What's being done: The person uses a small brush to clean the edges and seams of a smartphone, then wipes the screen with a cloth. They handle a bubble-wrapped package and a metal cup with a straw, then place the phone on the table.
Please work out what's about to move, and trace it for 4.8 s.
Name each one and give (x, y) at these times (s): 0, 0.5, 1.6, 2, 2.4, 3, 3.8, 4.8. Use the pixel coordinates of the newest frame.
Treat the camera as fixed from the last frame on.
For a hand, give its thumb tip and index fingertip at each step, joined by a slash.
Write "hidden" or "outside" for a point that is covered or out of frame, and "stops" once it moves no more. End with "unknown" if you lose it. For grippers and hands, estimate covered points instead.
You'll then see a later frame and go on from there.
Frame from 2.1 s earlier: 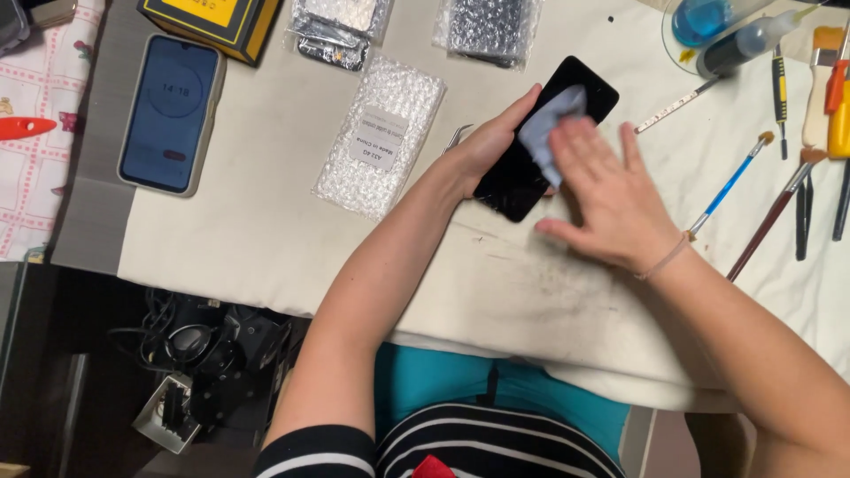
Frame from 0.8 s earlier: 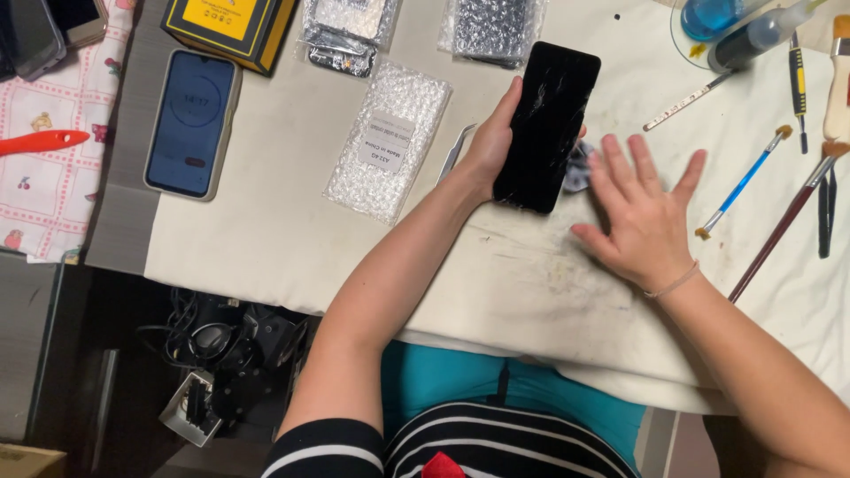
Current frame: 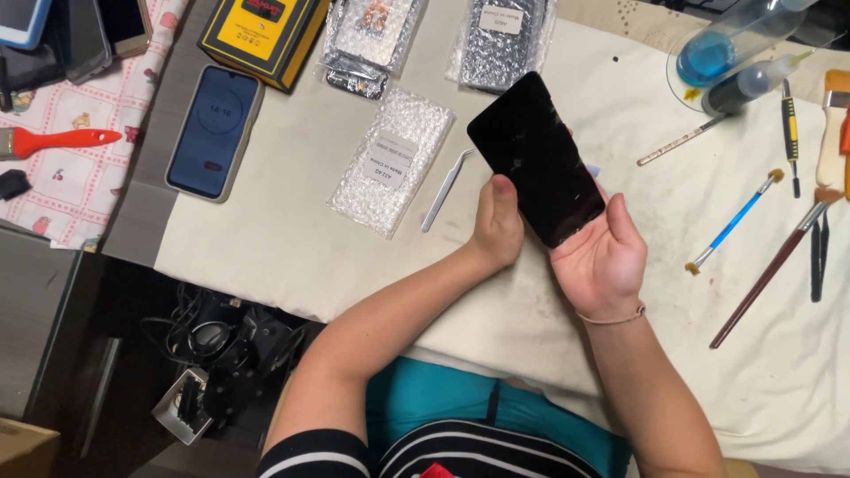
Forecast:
cracked black phone screen: (537, 159) (598, 138) (572, 165) (571, 170) (567, 187) (525, 180) (511, 175) (559, 61)
bubble-wrap sleeve with white label: (392, 161) (392, 161) (413, 94) (431, 112) (413, 106) (451, 117) (505, 170) (563, 58)
left hand: (488, 175)/(549, 157) (446, 164)/(371, 106) (368, 69)/(414, 78) (430, 91)/(445, 85) (405, 65)/(421, 75) (443, 82)/(450, 95) (521, 145)/(533, 149) (499, 117)/(474, 76)
right hand: (619, 189)/(577, 159) (655, 185)/(632, 152) (669, 203)/(642, 189) (671, 208)/(643, 194) (671, 215)/(638, 207) (595, 243)/(578, 220) (518, 250)/(579, 192) (580, 135)/(604, 98)

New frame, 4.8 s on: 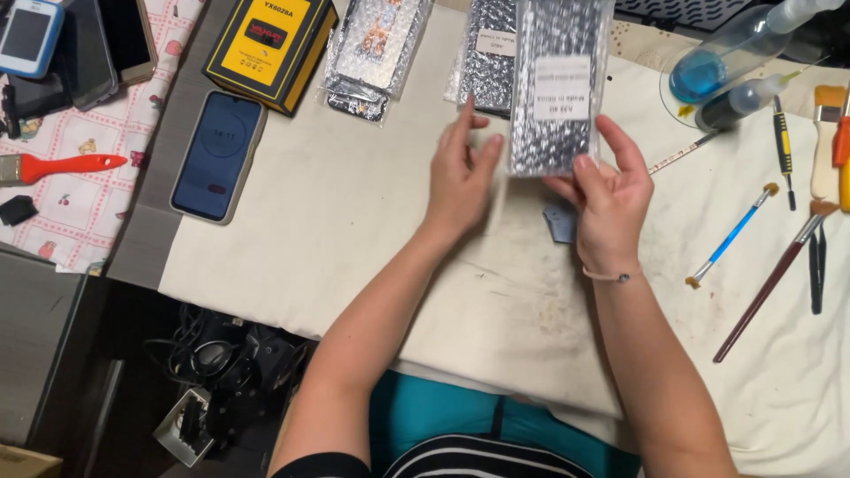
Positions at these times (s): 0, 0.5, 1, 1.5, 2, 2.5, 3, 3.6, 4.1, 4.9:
cracked black phone screen: (555, 86) (557, 11) hidden hidden hidden hidden hidden hidden hidden hidden
bubble-wrap sleeve with white label: (559, 84) (560, 6) (496, 34) (502, 41) stops
plain clear bubble-wrap sleeve: (379, 40) (379, 40) (379, 40) outside (574, 79) (547, 90) (548, 85) (699, 163) (692, 199) (703, 186)
phone display with orange flex cable: (379, 39) (379, 39) (379, 39) outside (574, 79) (549, 87) (548, 83) (700, 161) (697, 199) (714, 182)
metal cup of mate with teal straw: hidden hidden hidden hidden outside outside outside (522, 292) outside outside
left hand: (499, 141)/(473, 101) (456, 119)/(458, 113) (454, 119)/(450, 106) (396, 56)/(382, 31) outside outside outside (551, 368)/(516, 217) outside outside
right hand: (578, 157)/(600, 121) (576, 64)/(590, 38) (504, 85)/(509, 69) (506, 81)/(504, 56) (579, 90)/(593, 94) (570, 88)/(576, 76) (572, 84)/(586, 70) (712, 174)/(740, 145) (715, 213)/(738, 188) (766, 160)/(774, 145)

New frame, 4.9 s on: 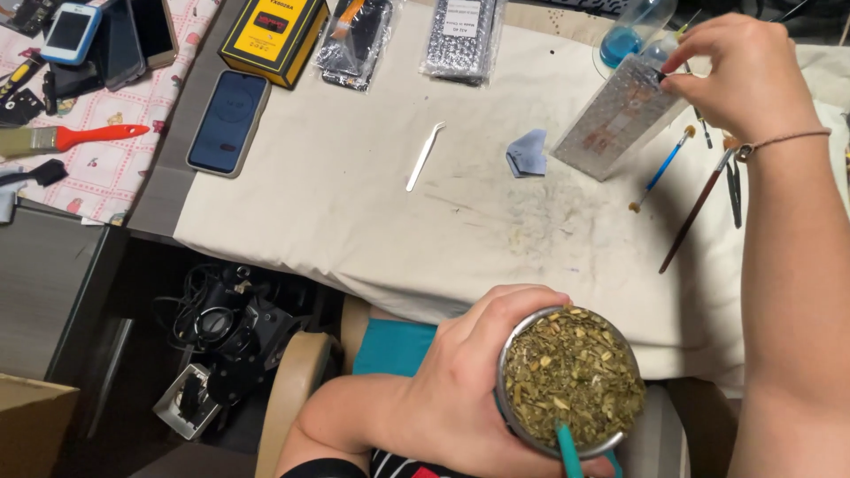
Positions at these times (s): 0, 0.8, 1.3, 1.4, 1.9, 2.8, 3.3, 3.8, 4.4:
plain clear bubble-wrap sleeve: (620, 117) (626, 102) (607, 96) (590, 109) (478, 57) (512, 58) (544, 70) (551, 99) (545, 70)
phone display with orange flex cable: (627, 110) (642, 87) (659, 54) (656, 53) (575, 50) (606, 24) (684, 31) (573, 195) (565, 195)
metal cup of mate with teal straw: (571, 381) (568, 345) (571, 333) (568, 332) (560, 334) (554, 336) (544, 321) (536, 316) (522, 296)
left hand: (593, 474)/(559, 299) (582, 419)/(561, 271) (572, 400)/(562, 264) (572, 398)/(559, 260) (575, 405)/(551, 263) (561, 398)/(548, 269) (552, 378)/(542, 259) (547, 373)/(531, 252) (528, 347)/(520, 236)
right hand: (662, 88)/(665, 75) (696, 54)/(696, 57) outside/(731, 8) outside/(751, 28) (629, 47)/(647, 45) outside (791, 3)/(775, 16) (582, 143)/(581, 140) (572, 138)/(565, 112)

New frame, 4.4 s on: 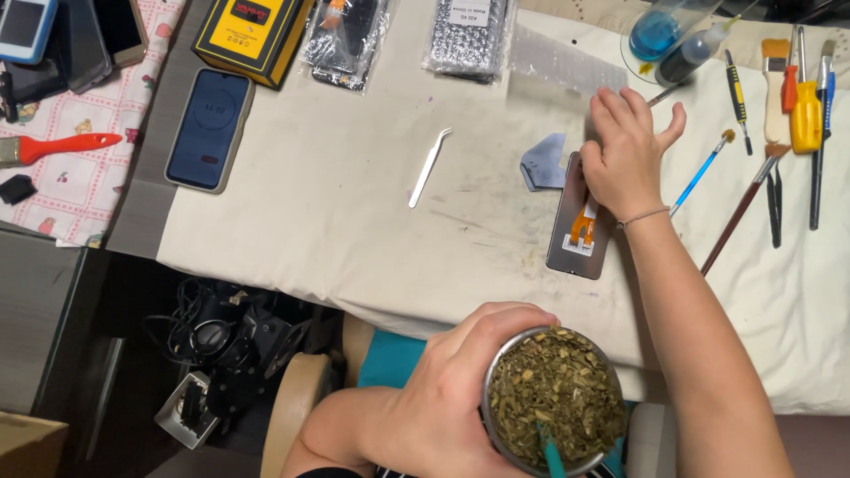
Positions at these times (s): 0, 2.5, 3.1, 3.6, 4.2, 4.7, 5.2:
plain clear bubble-wrap sleeve: (567, 64) (530, 73) stops
metal cup of mate with teal straw: (552, 401) (569, 300) (560, 314) (593, 346) (694, 416) (678, 417) (536, 301)
black tweezers: (774, 207) (774, 207) (774, 207) (774, 207) (774, 207) outside (604, 115)
left hand: outside/(548, 315) (597, 358)/(560, 230) (589, 380)/(552, 239) (618, 419)/(585, 267) outside/(687, 328) outside/(666, 326) (578, 376)/(519, 220)
right hand: (596, 143)/(589, 111) outside/(832, 30) unknown

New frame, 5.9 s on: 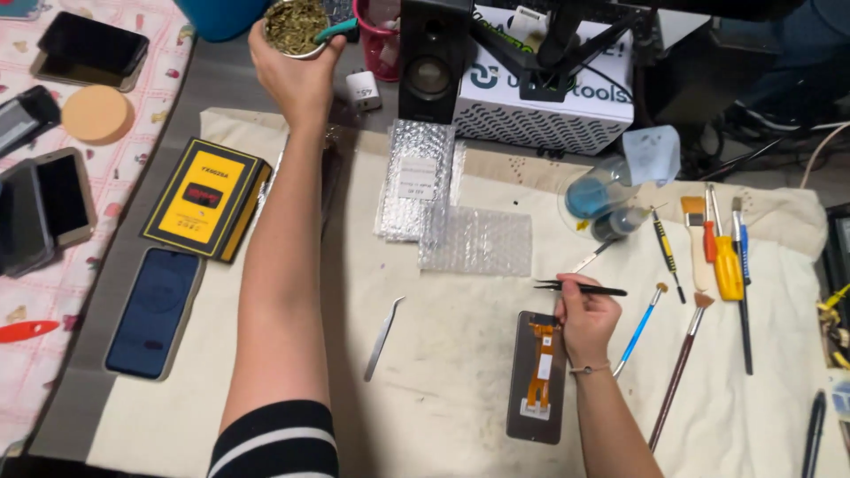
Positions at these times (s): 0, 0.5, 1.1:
left hand: (340, 35)/(264, 18) (343, 29)/(232, 16) (310, 260)/(289, 247)
right hand: (567, 280)/(558, 279) (569, 286)/(591, 261) (592, 313)/(596, 310)

